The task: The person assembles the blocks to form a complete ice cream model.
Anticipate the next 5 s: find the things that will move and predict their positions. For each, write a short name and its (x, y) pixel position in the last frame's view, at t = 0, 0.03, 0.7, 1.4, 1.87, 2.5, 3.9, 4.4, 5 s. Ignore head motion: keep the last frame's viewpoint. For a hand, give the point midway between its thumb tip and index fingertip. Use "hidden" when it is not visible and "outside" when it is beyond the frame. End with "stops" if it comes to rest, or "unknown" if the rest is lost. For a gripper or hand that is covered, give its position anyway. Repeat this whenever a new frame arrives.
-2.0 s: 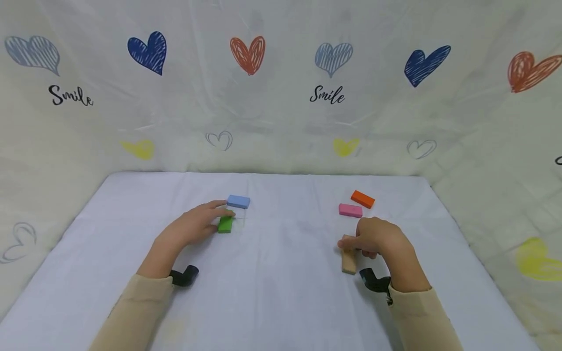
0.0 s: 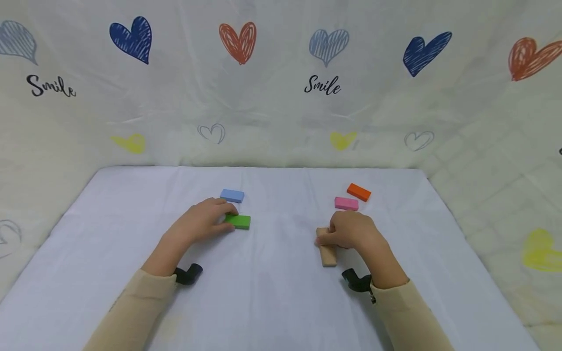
green block: (238, 222) (238, 222) (249, 221) (256, 219) (259, 219) (260, 221) (278, 222) stops
long plain wooden block: (327, 247) (326, 247) (320, 247) (312, 247) (308, 246) (301, 246) (295, 247) stops
left hand: (241, 224) (242, 224) (253, 224) (261, 223) (263, 223) (264, 224) (281, 228) stops
right hand: (335, 243) (334, 243) (329, 244) (322, 244) (316, 243) (310, 244) (304, 244) (303, 244) (307, 249)

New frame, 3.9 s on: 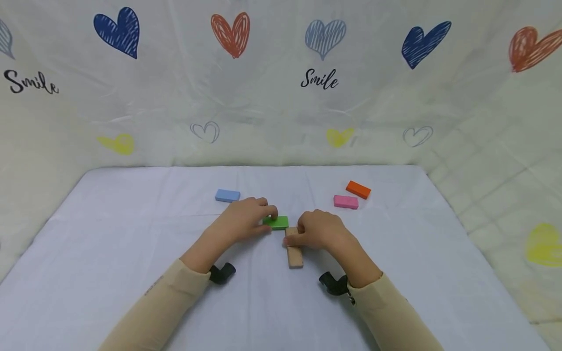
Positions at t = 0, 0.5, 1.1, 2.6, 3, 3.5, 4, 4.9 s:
green block: (276, 222) (278, 223) (280, 223) (287, 222) stops
left hand: (279, 228) (280, 229) (278, 230) (290, 239) (292, 249) (291, 250) (292, 250) (289, 253)
right hand: (303, 244) (302, 244) (306, 249) (305, 223) (307, 225) (317, 211) (346, 194) (353, 198)

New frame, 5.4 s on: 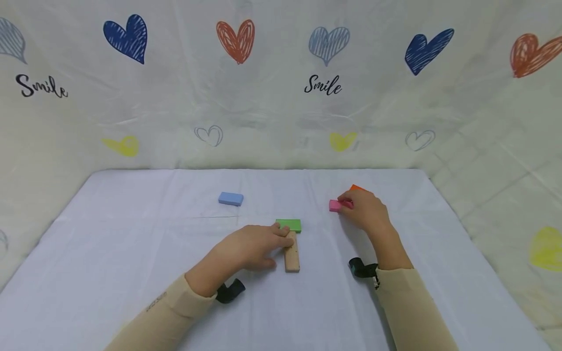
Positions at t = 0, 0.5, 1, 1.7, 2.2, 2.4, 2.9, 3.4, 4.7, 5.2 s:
pink block: (341, 206) (332, 208) (327, 208) (318, 209) (313, 211) (309, 212) (304, 214) (300, 213) (293, 214) (291, 213)
right hand: (346, 205) (337, 207) (333, 209) (327, 210) (321, 212) (318, 212) (312, 214) (310, 215) (304, 218) (302, 219)

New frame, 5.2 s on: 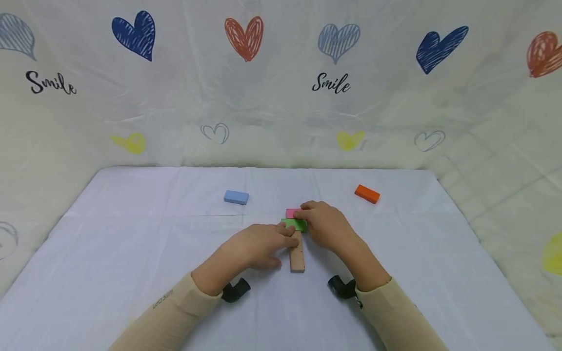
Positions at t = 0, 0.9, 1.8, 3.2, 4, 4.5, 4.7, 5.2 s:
left hand: (295, 255) (294, 256) (296, 256) (294, 254) (259, 206) (243, 205) stops
right hand: (308, 219) (306, 222) (305, 222) (303, 225) (298, 230) unknown

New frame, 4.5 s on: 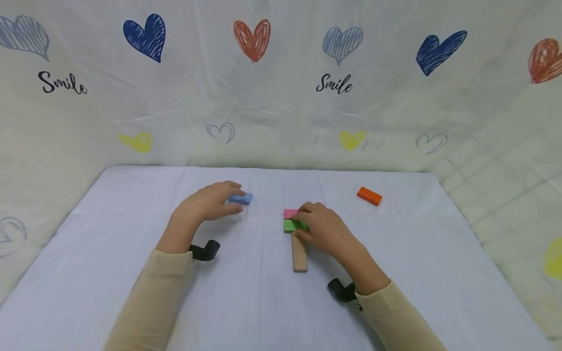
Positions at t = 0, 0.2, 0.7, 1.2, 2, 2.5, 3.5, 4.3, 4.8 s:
light blue block: (241, 198) (241, 198) (242, 197) (244, 196) (252, 195) (258, 198) (266, 201) (270, 200) (273, 200)
left hand: (249, 203) (247, 205) (248, 206) (252, 206) (260, 207) (266, 210) (276, 215) (281, 215) (284, 216)

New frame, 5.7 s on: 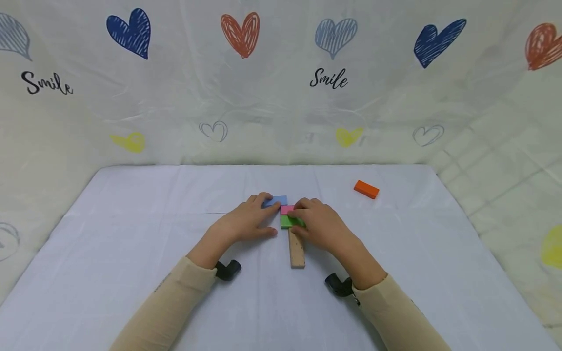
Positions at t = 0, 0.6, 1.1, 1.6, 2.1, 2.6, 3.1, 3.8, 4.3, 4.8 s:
light blue block: (276, 201) (277, 202) (279, 202) (283, 201) (285, 202) (290, 202) stops
left hand: (285, 218) (287, 219) (287, 219) (288, 219) (289, 212) (294, 211) (293, 208) (293, 209) (297, 216) (298, 217)
right hand: (297, 225) (298, 225) (298, 225) (298, 225) (297, 225) (298, 224) (298, 224) (298, 223) (336, 195) (351, 186)

